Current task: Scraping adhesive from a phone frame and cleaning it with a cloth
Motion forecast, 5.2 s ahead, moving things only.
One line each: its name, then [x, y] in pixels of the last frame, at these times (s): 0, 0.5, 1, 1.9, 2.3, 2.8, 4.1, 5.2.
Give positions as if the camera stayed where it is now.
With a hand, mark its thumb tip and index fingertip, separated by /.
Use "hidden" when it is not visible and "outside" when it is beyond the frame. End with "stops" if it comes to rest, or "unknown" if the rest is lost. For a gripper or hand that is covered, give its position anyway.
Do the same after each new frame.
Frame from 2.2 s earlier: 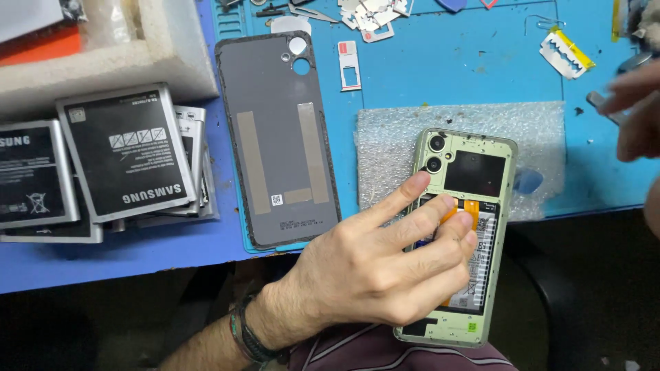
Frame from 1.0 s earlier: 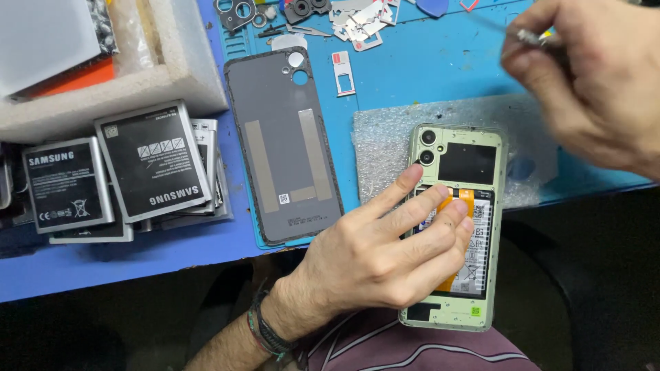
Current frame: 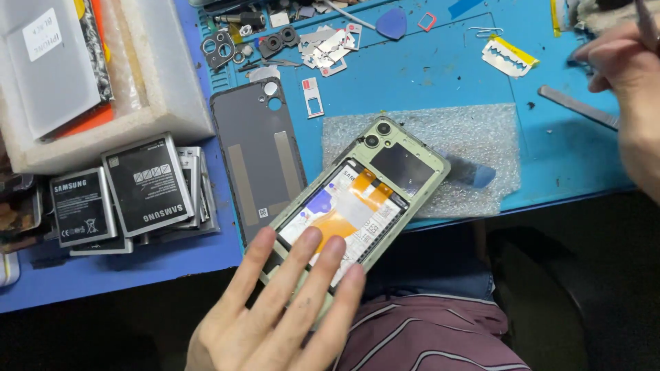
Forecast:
opened light green smartphone: [345, 214] [321, 175] [282, 187] [296, 199] [286, 192] [287, 209] [355, 250] [403, 220]
metal scraper knife: [646, 23] [541, 89] [564, 114] [575, 91] [549, 186] [597, 76] [590, 36] [597, 42]
thin gray strip with blue tape: [466, 172] [466, 172] [466, 172] [466, 172] [466, 172] [552, 43] [537, 47] [534, 54]
left hand: [353, 288]/[360, 276] [281, 254]/[294, 251] [237, 267]/[249, 262] [265, 267]/[271, 267] [248, 273]/[257, 269] [258, 294]/[262, 288] [330, 310]/[333, 311] [379, 277]/[376, 270]
right hand: [613, 51]/[592, 55] [509, 67]/[507, 67] [507, 108]/[504, 35] [558, 69]/[525, 7] [476, 185]/[485, 126] [548, 55]/[580, 16] [519, 75]/[595, 54] [549, 49]/[581, 6]

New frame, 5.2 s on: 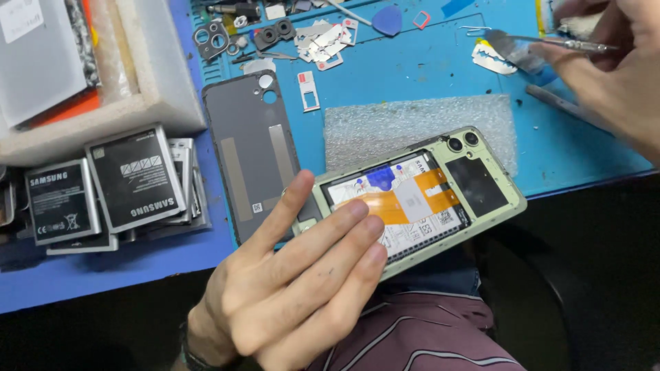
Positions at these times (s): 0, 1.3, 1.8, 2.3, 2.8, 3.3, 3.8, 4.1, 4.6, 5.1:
opened light green smartphone: [404, 206] [454, 129] [430, 154] [420, 145] [411, 145] [413, 147] [408, 150] stops
metal scraper knife: [577, 44] [580, 54] [579, 80] [588, 108] [595, 130] [635, 148] outside [636, 107] [588, 88] [548, 121]
left hand: [381, 263]/[378, 257] [367, 160]/[393, 123] [439, 211]/[432, 99] [452, 194]/[404, 99] [445, 195]/[403, 81] [451, 176]/[454, 163] [443, 178]/[446, 176] [445, 177]/[448, 177] [442, 150]/[442, 149] [450, 146]/[436, 147]
right hand: [533, 49]/[563, 9] [565, 72]/[539, 64] [565, 90]/[542, 88] [642, 104]/[632, 88] [591, 124]/[580, 119] [579, 148]/[564, 141] [611, 120]/[547, 129] outside/[608, 114] [589, 76]/[551, 74] [572, 143]/[568, 115]

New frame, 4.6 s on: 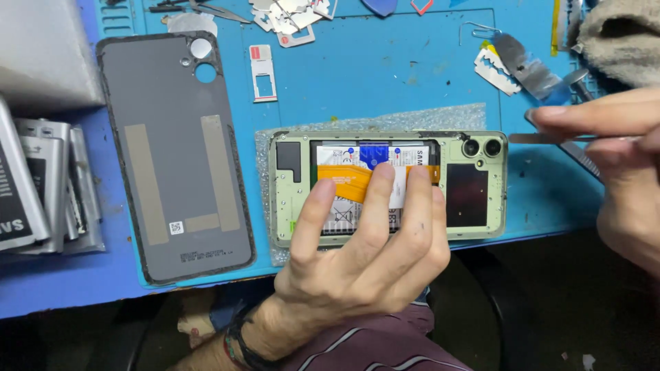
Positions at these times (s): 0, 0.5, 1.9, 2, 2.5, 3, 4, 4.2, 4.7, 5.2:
metal scraper knife: [598, 138] [545, 166] [535, 147] [517, 148] [522, 143] [523, 142] [522, 145] [544, 135] [526, 140] [511, 142]
right hand: [607, 128]/[556, 109] [563, 193]/[573, 168] [544, 147]/[530, 145] [538, 151]/[527, 144] [546, 149]/[523, 140] [540, 140]/[536, 147] [545, 144]/[536, 149] [575, 139]/[556, 129] [559, 144]/[553, 141] [543, 145]/[549, 148]

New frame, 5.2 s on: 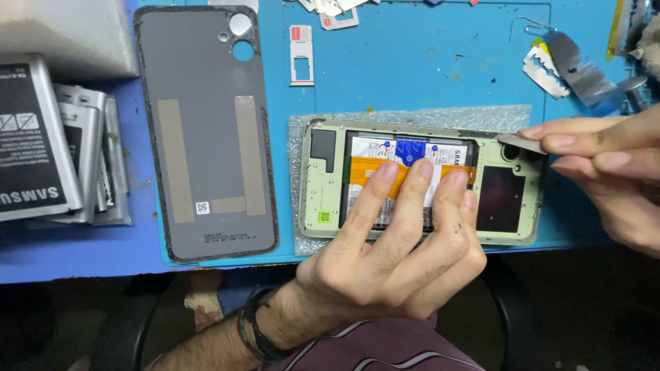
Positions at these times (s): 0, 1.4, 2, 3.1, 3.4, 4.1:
right hand: [580, 155]/[589, 160] [574, 149]/[559, 149] [572, 152]/[554, 152] [563, 158]/[545, 149] [564, 148]/[546, 146] [568, 150]/[545, 141]

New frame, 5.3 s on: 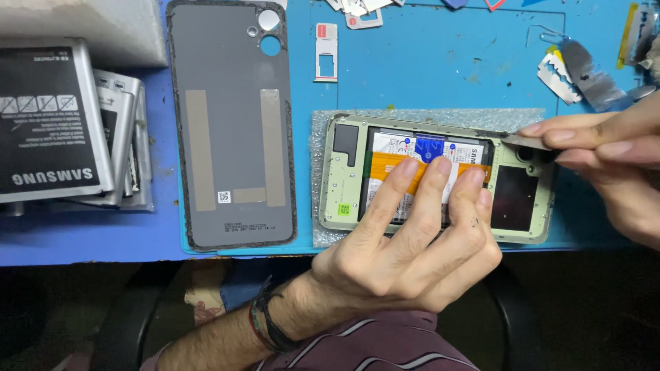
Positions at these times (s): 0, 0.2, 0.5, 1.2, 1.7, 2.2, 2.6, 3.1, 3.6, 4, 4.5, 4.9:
metal scraper knife: [549, 147] [552, 150] [545, 147] [549, 150] [556, 152] [558, 153] [537, 145] [538, 147] [531, 151] [547, 153] [544, 148] [534, 148]
right hand: [570, 144]/[552, 148] [570, 146]/[549, 150] [564, 143]/[543, 149] [559, 144]/[543, 151] [568, 151]/[549, 149] [573, 153]/[554, 149] [558, 142]/[540, 149] [559, 145]/[540, 149] [554, 147]/[536, 152] [564, 150]/[548, 150] [558, 146]/[541, 149] [545, 143]/[527, 144]

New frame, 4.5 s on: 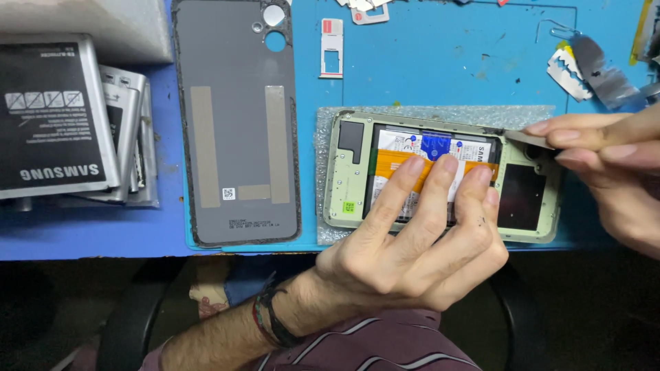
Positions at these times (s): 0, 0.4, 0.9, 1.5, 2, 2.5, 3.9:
metal scraper knife: [551, 144] [541, 145] [544, 148] [550, 150] [549, 148] [550, 147] [534, 143]
right hand: [566, 142]/[547, 146] [552, 140]/[533, 141] [562, 145]/[543, 147] [564, 148]/[547, 148] [570, 140]/[553, 151] [562, 139]/[547, 147] [555, 139]/[541, 142]

